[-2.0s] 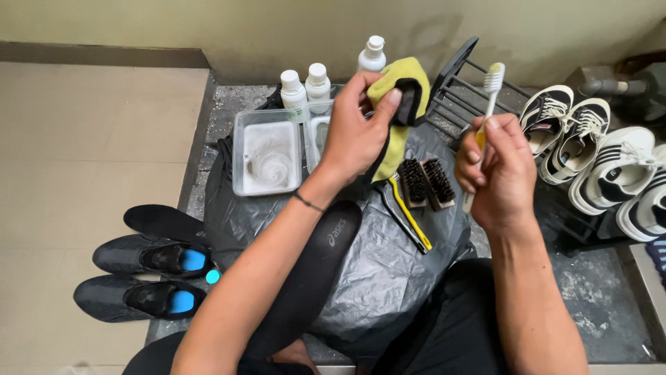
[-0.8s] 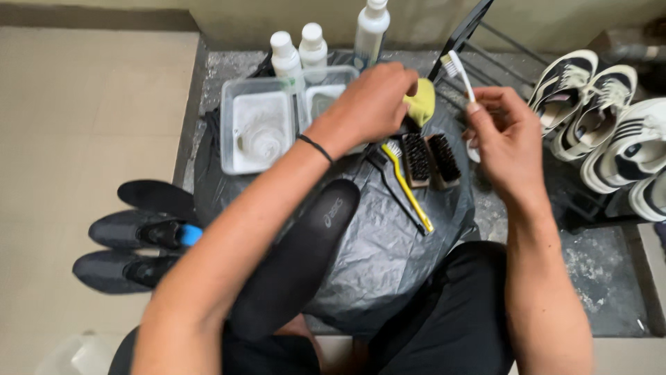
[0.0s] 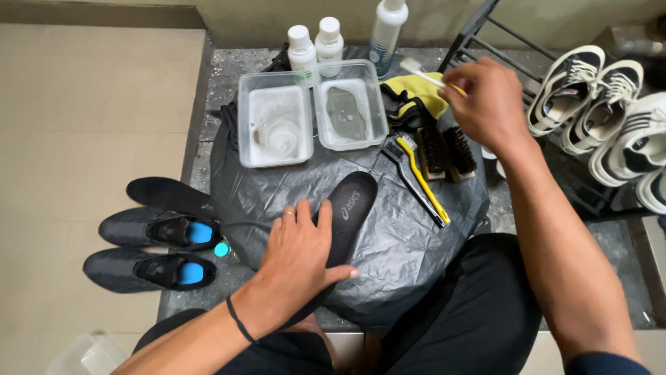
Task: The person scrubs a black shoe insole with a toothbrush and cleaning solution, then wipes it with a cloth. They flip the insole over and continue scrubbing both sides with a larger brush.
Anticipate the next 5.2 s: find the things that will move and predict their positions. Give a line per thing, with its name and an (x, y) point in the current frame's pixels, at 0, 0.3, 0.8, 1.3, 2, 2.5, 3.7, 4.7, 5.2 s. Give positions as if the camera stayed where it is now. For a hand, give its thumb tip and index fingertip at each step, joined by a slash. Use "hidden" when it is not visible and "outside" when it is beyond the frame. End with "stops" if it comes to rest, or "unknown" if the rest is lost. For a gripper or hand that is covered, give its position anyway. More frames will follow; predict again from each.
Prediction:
white and yellow toothbrush: (445, 85) (419, 95) stops
black Asics insole: (328, 242) (330, 230) (322, 221) (325, 223) (322, 225) (311, 241) (310, 228) (312, 241) (307, 252)
wooden shoe brush with black bristles: (431, 153) (431, 153) (431, 153) (431, 153) (429, 149) (377, 190) (382, 96) (349, 104) (343, 109)
left hand: (355, 276)/(323, 208) (339, 267)/(332, 200) (325, 258)/(348, 201) (334, 254)/(346, 196) (326, 237)/(332, 196) (332, 209)/(320, 162) (383, 242)/(371, 196) (327, 316)/(356, 312) (317, 307)/(303, 300)
right hand: (439, 89)/(444, 84) (423, 95)/(414, 94) (427, 85)/(421, 85) (446, 142)/(449, 141) (434, 156)/(448, 159) (388, 175)/(407, 192) (375, 101)/(379, 103) (345, 106)/(355, 100) (336, 112)/(349, 103)

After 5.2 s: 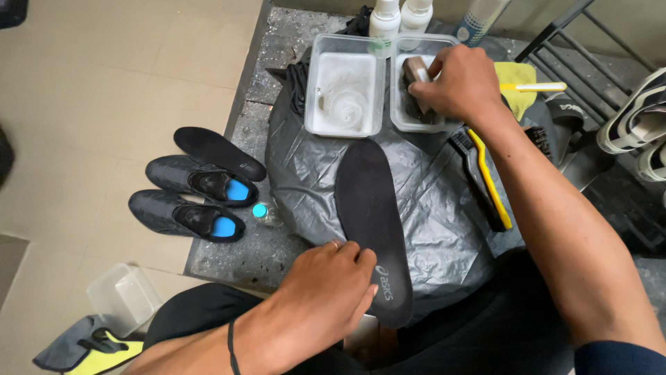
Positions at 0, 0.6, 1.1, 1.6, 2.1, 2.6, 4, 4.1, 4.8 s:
black Asics insole: (373, 229) (372, 236) (368, 235) (389, 238) (387, 217) (390, 203) stops
wooden shoe brush with black bristles: (418, 86) (416, 85) (427, 74) (432, 60) (408, 200) (408, 192) (397, 179) (437, 157) (415, 172)
left hand: (373, 287)/(360, 277) (385, 273)/(374, 261) (381, 317)/(384, 325) (350, 321)/(351, 323) (339, 296)/(340, 267) (370, 258)/(385, 232) (366, 270)/(382, 238) stops
right hand: (418, 88)/(431, 80) (414, 85)/(429, 78) (429, 74)/(444, 70) (440, 64)/(449, 59) (423, 201)/(403, 182) (380, 217)/(392, 190) (376, 198)/(382, 172) (405, 170)/(414, 161) (386, 195)/(388, 174)

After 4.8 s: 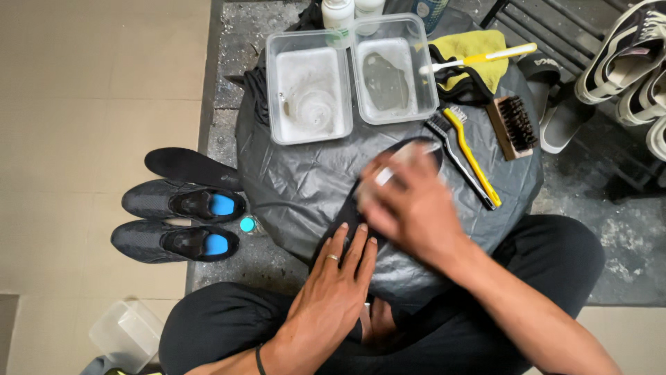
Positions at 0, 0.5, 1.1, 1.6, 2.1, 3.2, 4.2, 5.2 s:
wooden shoe brush with black bristles: (389, 173) (434, 166) (408, 196) (437, 172) (459, 161) (423, 147) (382, 170) (410, 185)
right hand: (364, 200)/(362, 178) (409, 187)/(411, 175) (389, 229)/(383, 203) (412, 194)/(415, 180) (430, 182)/(436, 162) (391, 159)/(399, 139) (353, 190)/(359, 172) (387, 216)/(384, 194)

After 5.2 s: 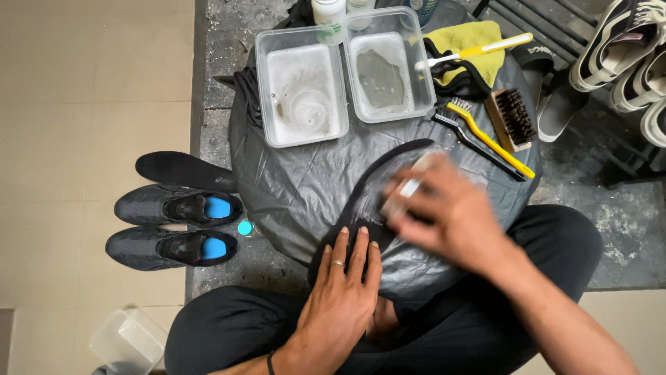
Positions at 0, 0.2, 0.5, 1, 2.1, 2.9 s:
wooden shoe brush with black bristles: (410, 186) (409, 189) (410, 200) (443, 179) (457, 169) (384, 185)
right hand: (388, 218)/(384, 196) (387, 213)/(382, 194) (390, 232)/(386, 207) (414, 199)/(418, 189) (427, 183)/(431, 164) (363, 216)/(361, 193)

